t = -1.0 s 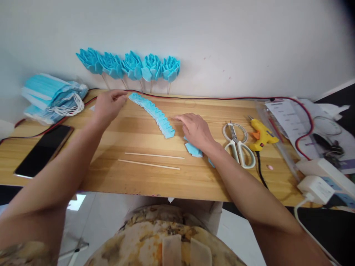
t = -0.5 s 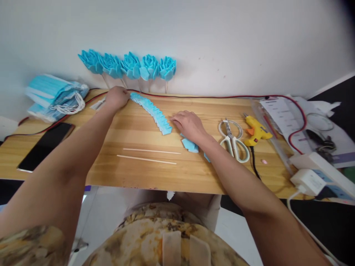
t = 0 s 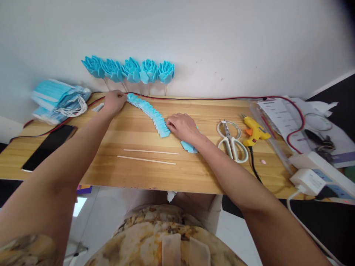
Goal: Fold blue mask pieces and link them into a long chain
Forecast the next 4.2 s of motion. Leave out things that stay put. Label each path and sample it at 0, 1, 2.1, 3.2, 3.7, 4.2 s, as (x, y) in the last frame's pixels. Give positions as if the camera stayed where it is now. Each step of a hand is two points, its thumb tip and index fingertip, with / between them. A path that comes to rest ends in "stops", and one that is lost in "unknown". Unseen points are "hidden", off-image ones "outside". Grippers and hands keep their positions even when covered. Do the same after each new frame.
chain of folded blue mask pieces: (151, 112) (175, 106) (176, 103) (175, 107) stops
left hand: (132, 95)/(129, 101) (180, 74)/(181, 80) (180, 71)/(178, 77) (151, 172)/(167, 171) (160, 127)/(160, 130) unknown
right hand: (169, 124)/(168, 128) (183, 126)/(182, 129) (180, 125)/(179, 128) (189, 116)/(187, 119) (191, 130)/(188, 130) (193, 122)/(190, 124)

